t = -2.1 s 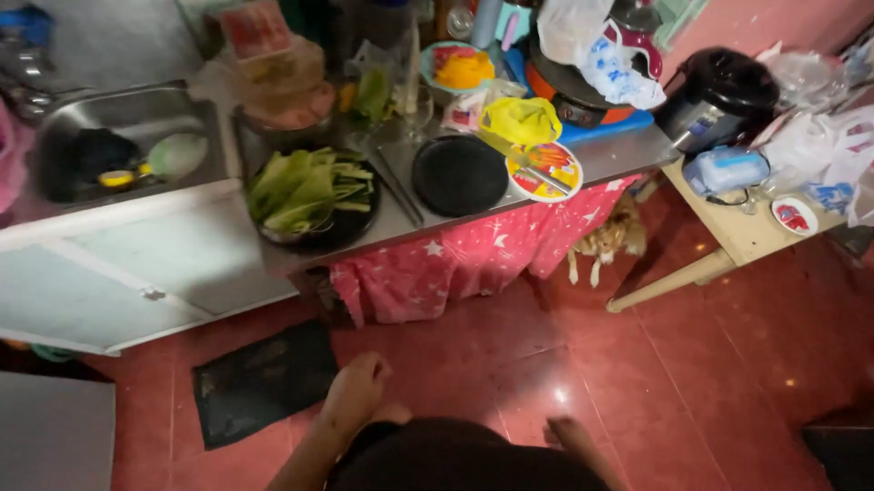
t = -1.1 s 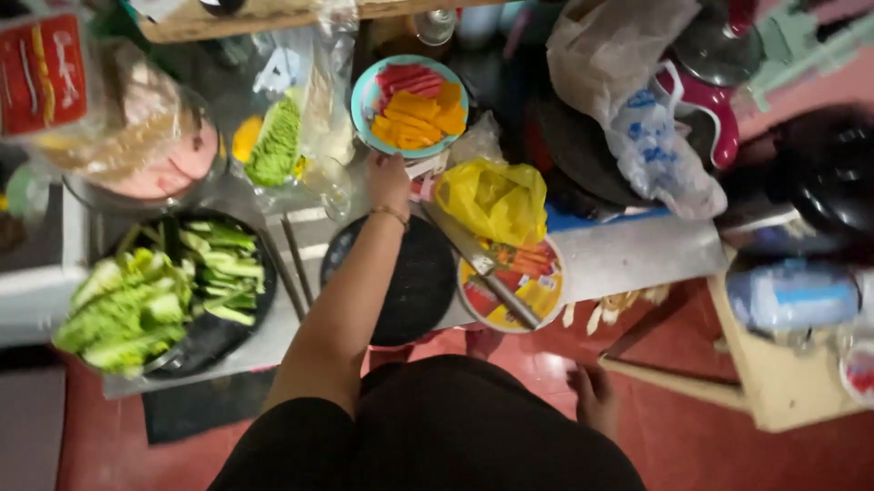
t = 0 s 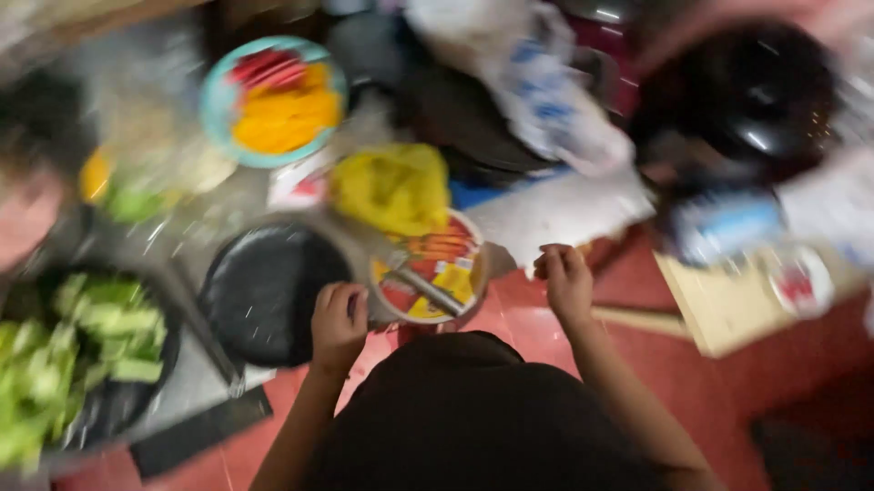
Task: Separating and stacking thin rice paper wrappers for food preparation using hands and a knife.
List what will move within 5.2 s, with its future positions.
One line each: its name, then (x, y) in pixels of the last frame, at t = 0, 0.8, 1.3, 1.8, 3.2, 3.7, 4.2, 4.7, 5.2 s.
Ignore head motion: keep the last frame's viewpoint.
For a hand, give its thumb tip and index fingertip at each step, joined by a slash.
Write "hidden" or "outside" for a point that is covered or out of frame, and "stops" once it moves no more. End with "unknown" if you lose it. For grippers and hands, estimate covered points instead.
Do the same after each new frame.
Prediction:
round rice paper pack with colorful label: (429, 270) (429, 270) (429, 270) (433, 266) hidden (393, 262) (417, 251) (431, 248) (398, 210)
large steel kitchen knife: (400, 269) (413, 262) (415, 296) (393, 287) (394, 291) (425, 316) stops
left hand: (366, 292)/(361, 285) (473, 285)/(473, 282) (463, 342)/(460, 335) (426, 326)/(398, 286) (441, 262)/(430, 242) (329, 322)/(310, 314) (358, 305)/(342, 309) (378, 307)/(359, 309) (365, 275)/(290, 240)
right hand: (550, 251)/(544, 250) (741, 277)/(731, 265) (535, 271)/(521, 254) (448, 268)/(463, 230) unknown

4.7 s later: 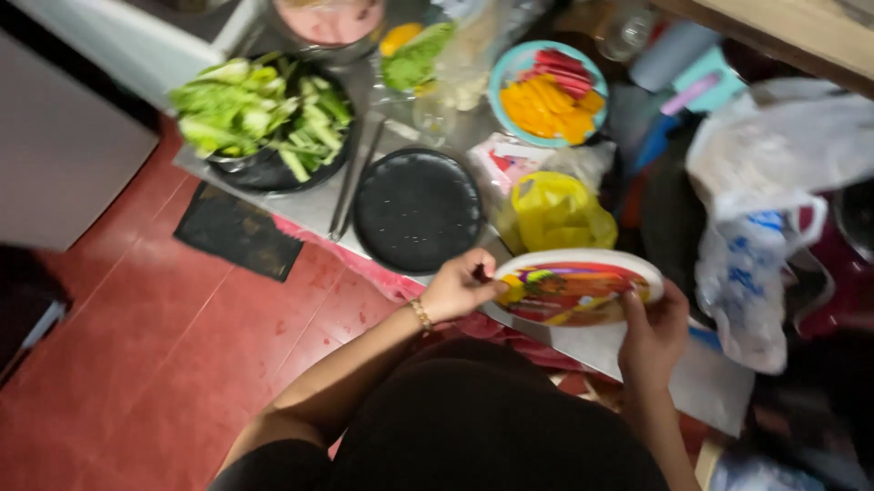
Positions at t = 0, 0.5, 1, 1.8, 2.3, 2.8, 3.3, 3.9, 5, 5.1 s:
round rice paper pack with colorful label: (575, 288) (612, 240) (602, 204) (556, 229) (555, 259) (558, 262) (545, 261) (553, 282) (563, 267) (561, 284)
left hand: (504, 288)/(490, 276) (572, 256)/(553, 188) (543, 223)/(541, 191) (494, 245)/(499, 216) (482, 263)/(490, 226) (489, 261)/(495, 227) (482, 260)/(488, 229) (498, 270)/(506, 239) (509, 205)/(512, 192) (517, 214)/(540, 200)
right hand: (633, 294)/(662, 283) (632, 273)/(664, 276) (600, 291)/(647, 260) (671, 243)/(672, 230) (643, 237)/(642, 223) (644, 224)/(647, 219) (635, 217)/(633, 213) (564, 190)/(566, 196) (503, 230)/(511, 192) (557, 245)/(572, 182)

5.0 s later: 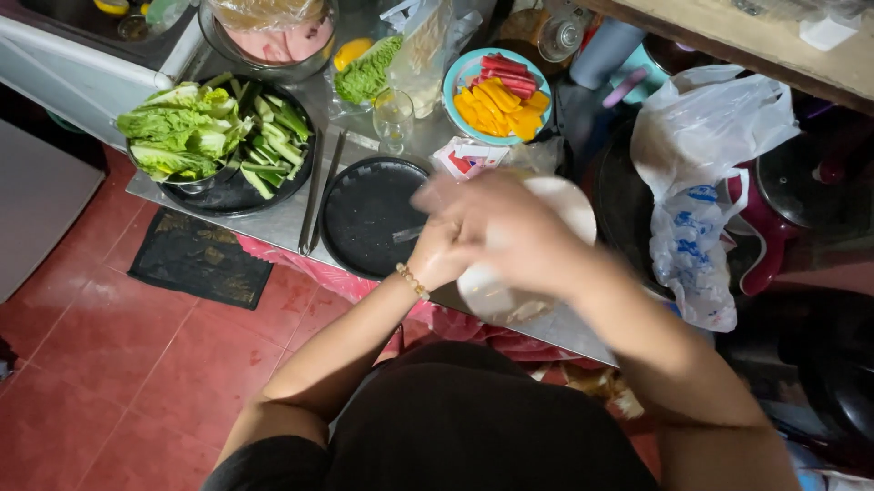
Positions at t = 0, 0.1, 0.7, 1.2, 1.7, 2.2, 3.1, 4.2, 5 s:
round rice paper pack with colorful label: (527, 250) (526, 264) (595, 215) (609, 209) (711, 232) (639, 286) (604, 260) (611, 247) (604, 249)
thin clear plastic strip: (411, 233) (406, 231) (425, 195) (406, 197) hidden hidden hidden hidden hidden
left hand: (470, 197)/(472, 185) (478, 203)/(498, 188) (402, 196)/(424, 200) (371, 212)/(390, 212) (427, 213)/(441, 198) (540, 189)/(551, 179) (578, 246)/(575, 231) (551, 212)/(529, 199) (561, 227)/(561, 213)
right hand: (467, 219)/(470, 182) (518, 228)/(526, 168) (671, 204)/(665, 208) (702, 214)/(682, 218) (786, 263)/(778, 212) (729, 275)/(703, 250) (686, 249)/(669, 233) (668, 277)/(678, 271) (625, 264)/(647, 268)

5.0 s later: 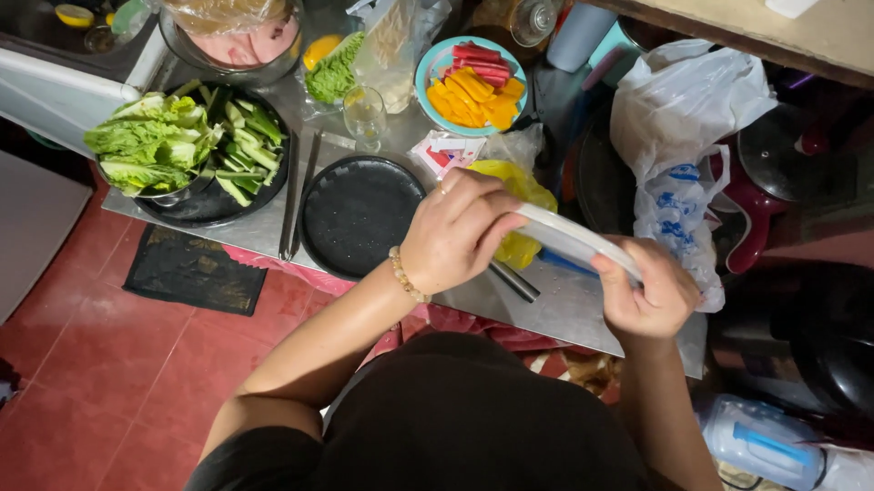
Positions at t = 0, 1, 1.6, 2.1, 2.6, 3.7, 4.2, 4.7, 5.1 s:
round rice paper pack with colorful label: (571, 239) (530, 291) (547, 298) (523, 292) (517, 286) (491, 249) (492, 222) (486, 219) (480, 214)
left hand: (522, 220)/(523, 206) (491, 273)/(510, 258) (481, 267)/(510, 247) (442, 265)/(461, 256) (454, 242)/(462, 250) (404, 199)/(422, 214) (401, 176)/(425, 185) (402, 179)/(424, 182) (381, 175)/(401, 184)
right hand: (596, 252)/(619, 255) (553, 277)/(557, 256) (552, 270)/(541, 232) (600, 245)/(584, 232) (579, 231)/(564, 216) (579, 252)/(582, 220) (575, 265)/(594, 235) (570, 256)/(584, 232) (571, 253)/(586, 228)

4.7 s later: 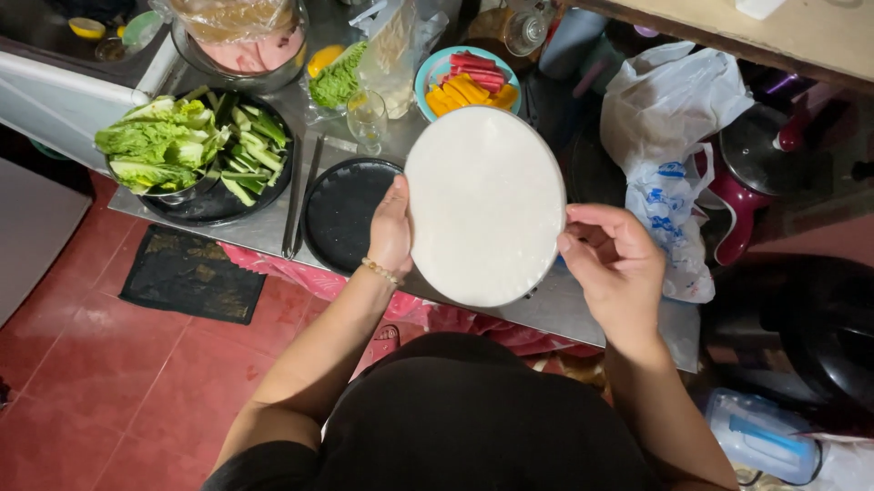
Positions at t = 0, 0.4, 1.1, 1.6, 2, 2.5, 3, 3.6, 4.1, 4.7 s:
round rice paper pack with colorful label: (483, 206) (478, 201) (480, 206) (476, 205) (481, 209) (487, 219) (483, 222) (481, 228) (474, 245) (443, 235)
left hand: (403, 171)/(424, 175) (383, 166)/(402, 176) (383, 176)/(401, 191) (383, 164)/(401, 183) (385, 180)/(404, 191) (395, 188)/(412, 198) (395, 189)/(412, 203) (391, 197)/(403, 218) (389, 208)/(403, 228) (362, 214)/(374, 211)
right hand: (562, 236)/(575, 211) (564, 235)/(577, 210) (567, 242)/(581, 215) (563, 242)/(567, 220) (568, 243)/(576, 212) (570, 249)/(569, 225) (572, 252)/(569, 228) (573, 249)/(566, 237) (563, 256)/(556, 253) (496, 281)/(506, 259)

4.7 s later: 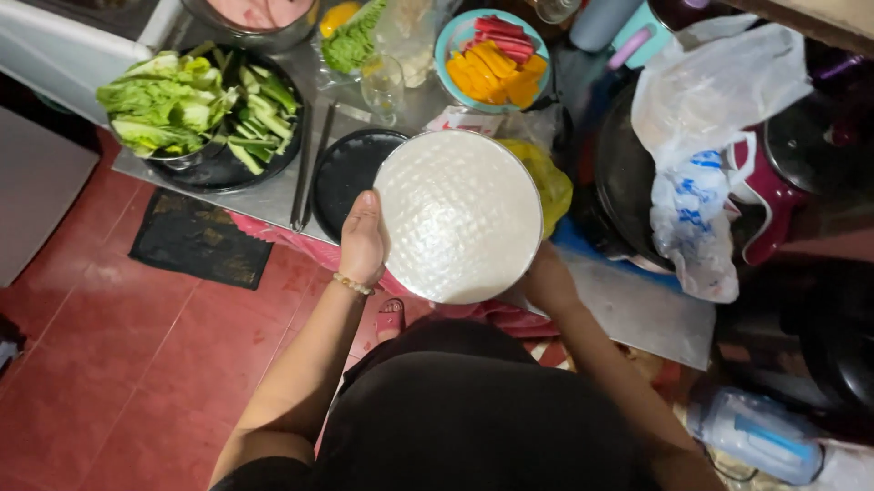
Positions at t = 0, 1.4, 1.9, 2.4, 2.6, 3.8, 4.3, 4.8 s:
round rice paper pack with colorful label: (457, 217) (428, 126) (443, 148) (428, 134) (427, 134) (481, 173) (545, 204) (542, 215)
large steel kitchen knife: hidden (570, 230) (572, 221) (582, 219) (597, 229) (650, 201) (682, 167) (653, 186)
left hand: (375, 190)/(387, 187) (330, 137)/(343, 152) (346, 141)/(364, 154) (332, 137)/(350, 147) (334, 136)/(352, 145) (389, 144)/(408, 157) (449, 218)/(465, 206) (456, 247)/(473, 231)
right hand: (510, 268)/(521, 245) (600, 308)/(587, 285) (598, 291)/(581, 315) (608, 298)/(612, 272) (618, 300)/(632, 263) (598, 263)/(607, 262) (606, 211)/(621, 204) (602, 218)/(617, 206)

